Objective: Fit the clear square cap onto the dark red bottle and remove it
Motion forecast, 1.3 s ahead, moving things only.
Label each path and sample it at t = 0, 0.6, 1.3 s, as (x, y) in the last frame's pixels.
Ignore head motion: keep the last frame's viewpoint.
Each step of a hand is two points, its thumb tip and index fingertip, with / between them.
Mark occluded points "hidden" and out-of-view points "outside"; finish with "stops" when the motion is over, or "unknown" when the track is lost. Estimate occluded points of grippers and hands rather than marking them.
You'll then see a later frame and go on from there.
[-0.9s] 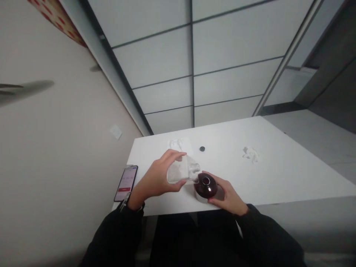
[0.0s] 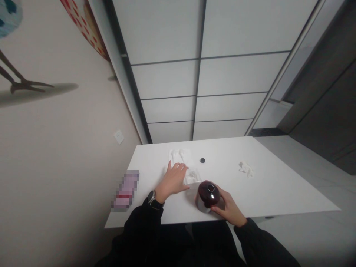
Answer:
dark red bottle: (207, 196) (209, 197) (222, 187)
left hand: (190, 188)/(190, 169) (179, 189)/(173, 164) (177, 186)/(171, 163)
right hand: (209, 209)/(205, 182) (207, 208)/(206, 184) (219, 197)/(222, 177)

